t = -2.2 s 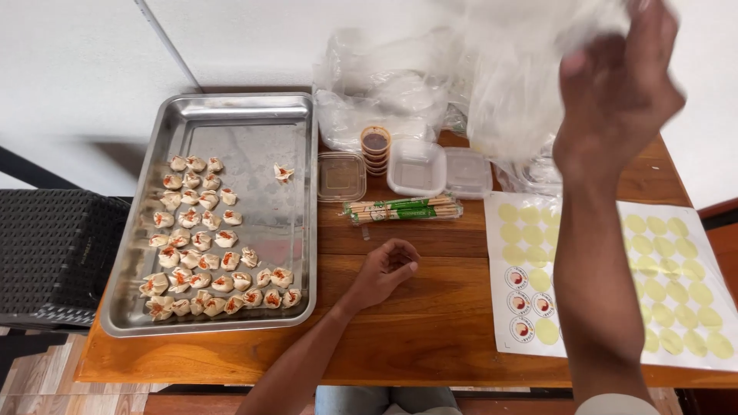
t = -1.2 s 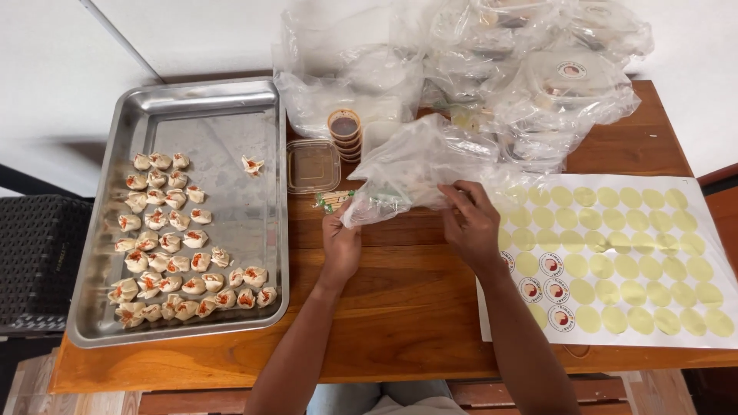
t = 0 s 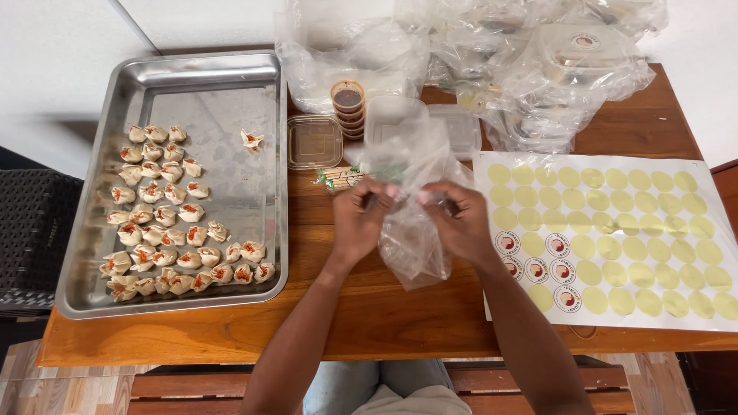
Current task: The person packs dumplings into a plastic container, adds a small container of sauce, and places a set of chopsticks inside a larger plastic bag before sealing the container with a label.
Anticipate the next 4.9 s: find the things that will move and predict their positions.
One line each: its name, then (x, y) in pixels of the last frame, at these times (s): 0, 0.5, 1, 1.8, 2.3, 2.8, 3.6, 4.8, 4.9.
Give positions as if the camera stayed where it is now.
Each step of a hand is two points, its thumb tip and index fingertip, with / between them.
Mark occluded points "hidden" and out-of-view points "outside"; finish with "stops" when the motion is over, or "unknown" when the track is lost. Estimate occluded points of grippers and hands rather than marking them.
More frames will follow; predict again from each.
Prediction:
clear plastic bag: (409, 196) (405, 166) (418, 180) (444, 256) (407, 198) (414, 204) (397, 203) (400, 217) (402, 218)
left hand: (404, 188)/(394, 197) (395, 186)/(363, 165) (337, 176)/(310, 191) (408, 239)/(412, 234) (361, 216)/(366, 175) (404, 219)/(388, 203) (403, 222)/(402, 205) (397, 253)/(389, 200) (401, 229)/(402, 202)
right hand: (422, 202)/(423, 193) (441, 199)/(454, 184) (482, 175)/(502, 183) (447, 192)/(463, 157) (417, 232)/(398, 210) (417, 235)/(404, 216) (403, 226)/(404, 210) (415, 251)/(423, 172) (422, 258)/(420, 173)

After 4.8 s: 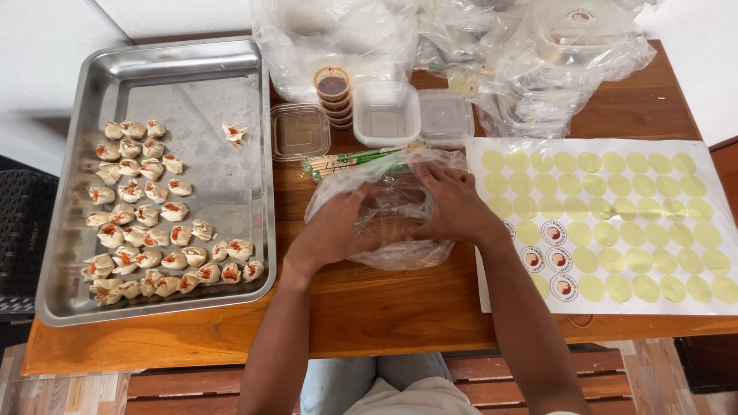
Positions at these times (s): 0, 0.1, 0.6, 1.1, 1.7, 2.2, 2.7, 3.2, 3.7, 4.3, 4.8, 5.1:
clear plastic bag: (390, 207) (391, 210) (391, 223) (386, 209) (398, 219) (398, 220) (396, 216) (385, 226) (383, 219) (401, 239) stops
clear square plastic container: (386, 113) (386, 113) (386, 113) (386, 113) (386, 113) (386, 113) (386, 113) (382, 115) (387, 114) (388, 120) (367, 189) (380, 195)
left hand: (387, 246)/(377, 191) (389, 221)/(389, 193) (372, 249)/(361, 191) (375, 225)/(385, 215) (386, 216)/(383, 207) (375, 266)/(374, 194) (378, 226)/(383, 202) (384, 226)/(385, 202) (382, 227)/(383, 203) (392, 209)/(384, 183) (333, 214)/(365, 156) (357, 220)/(372, 160)
right hand: (406, 242)/(413, 160) (414, 249)/(409, 161) (438, 234)/(424, 186) (400, 221)/(392, 194) (426, 247)/(411, 188) (432, 250)/(429, 184) (427, 240)/(417, 185) (397, 140)/(389, 127) (397, 147)/(390, 144) (403, 162)/(394, 157) (365, 241)/(373, 197) (363, 242)/(393, 171)

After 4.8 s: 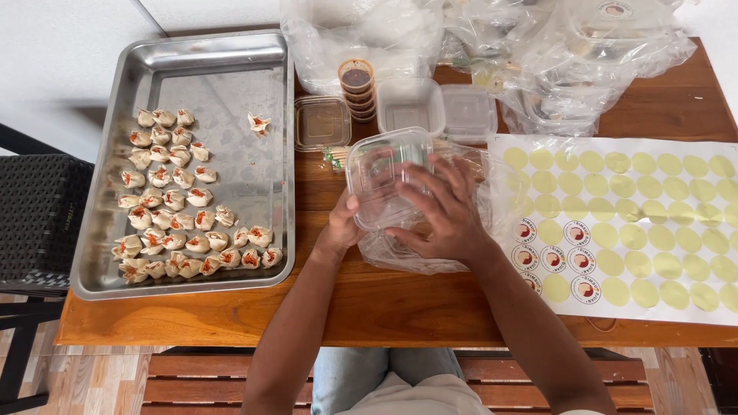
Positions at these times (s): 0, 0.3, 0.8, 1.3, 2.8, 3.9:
clear square plastic container: (390, 178) (402, 183) (396, 176) (395, 168) (366, 160) (448, 180)
left hand: (354, 201)/(387, 147) (378, 208)/(394, 151) (379, 206)/(390, 146) (390, 203)/(383, 143) (329, 191)/(366, 133) (418, 205)/(419, 186)
right hand: (386, 230)/(395, 185) (384, 230)/(417, 159) (386, 228)/(421, 154) (384, 222)/(412, 157) (515, 136)/(509, 133) (451, 210)/(455, 212)

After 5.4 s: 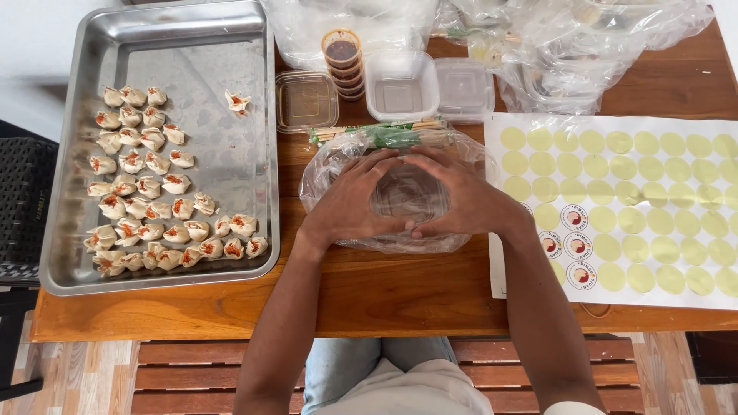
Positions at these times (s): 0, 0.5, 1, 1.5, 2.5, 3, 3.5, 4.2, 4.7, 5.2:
dumpling with orange topping: (181, 159) (181, 159) (181, 159) (181, 159) (180, 159) (176, 134) (397, 166) (411, 164) (410, 155) (408, 158)
left hand: (416, 230)/(404, 164) (410, 238)/(408, 162) (413, 201)/(409, 155) (412, 189)/(409, 161) (194, 165)/(181, 147) (192, 140)/(177, 126) (397, 178)/(407, 159) (415, 175)/(409, 151) (407, 162)/(404, 141) (416, 167)/(399, 153)
right hand: (408, 241)/(401, 158) (407, 245)/(409, 156) (410, 224)/(412, 151) (409, 216)/(413, 151) (402, 206)/(408, 148) (401, 207)/(409, 146) (423, 167)/(415, 147) (416, 168)/(413, 153) (419, 156)/(418, 151) (420, 152)/(413, 143)

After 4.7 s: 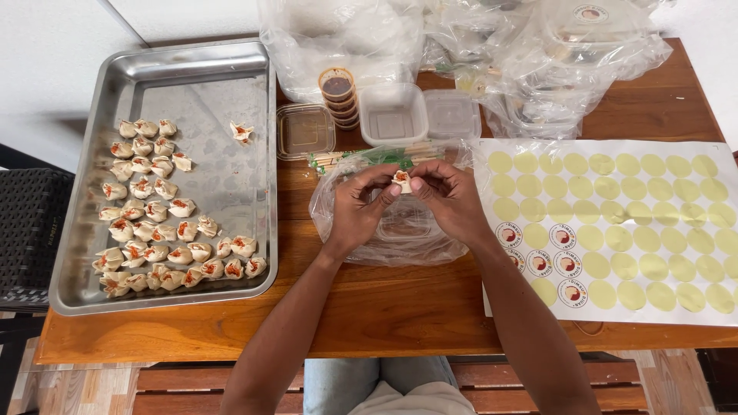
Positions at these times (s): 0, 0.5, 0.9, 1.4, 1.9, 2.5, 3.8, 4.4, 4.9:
dumpling with orange topping: (401, 180) (399, 182) (410, 171) (406, 175) (398, 180) (401, 178) (408, 185) (400, 195) (397, 195)
left hand: (400, 187)/(397, 167) (409, 191)/(393, 179) (413, 178)/(401, 162) (412, 185)/(394, 172) (406, 194)/(398, 168) (406, 190)/(399, 170) (400, 177)/(397, 165) (387, 180)/(395, 168) (315, 143)/(315, 136)
right hand: (411, 180)/(410, 176) (412, 177)/(405, 169) (409, 183)/(415, 163) (404, 186)/(407, 165) (399, 190)/(401, 168) (405, 185)/(407, 174) (405, 193)/(409, 179) (407, 200)/(409, 192) (408, 196)/(404, 192)

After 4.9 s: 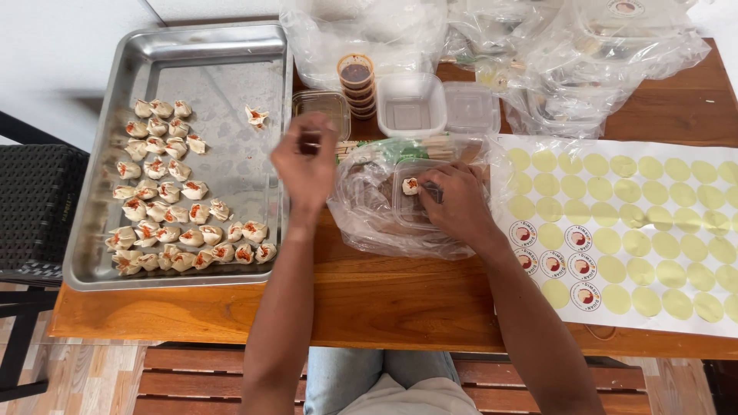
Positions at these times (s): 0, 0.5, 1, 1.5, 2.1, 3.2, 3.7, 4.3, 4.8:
dumpling with orange topping: (196, 144) (198, 139) (200, 135) (430, 147) (434, 157) (432, 154) (432, 160) (427, 163) (429, 179)
left hand: (332, 128)/(332, 122) (208, 145)/(192, 125) (204, 141)/(196, 132) (441, 157)/(436, 137) (432, 168)/(428, 145) (431, 170)/(420, 139) (435, 173)/(430, 152) (425, 176)/(422, 158) (407, 173)/(418, 158)
right hand: (421, 187)/(418, 183) (425, 191)/(417, 186) (425, 191)/(420, 187) (451, 160)/(441, 154) (448, 154)/(438, 155) (433, 172)/(437, 153) (432, 170)/(436, 158) (425, 177)/(426, 144) (424, 182)/(428, 170)

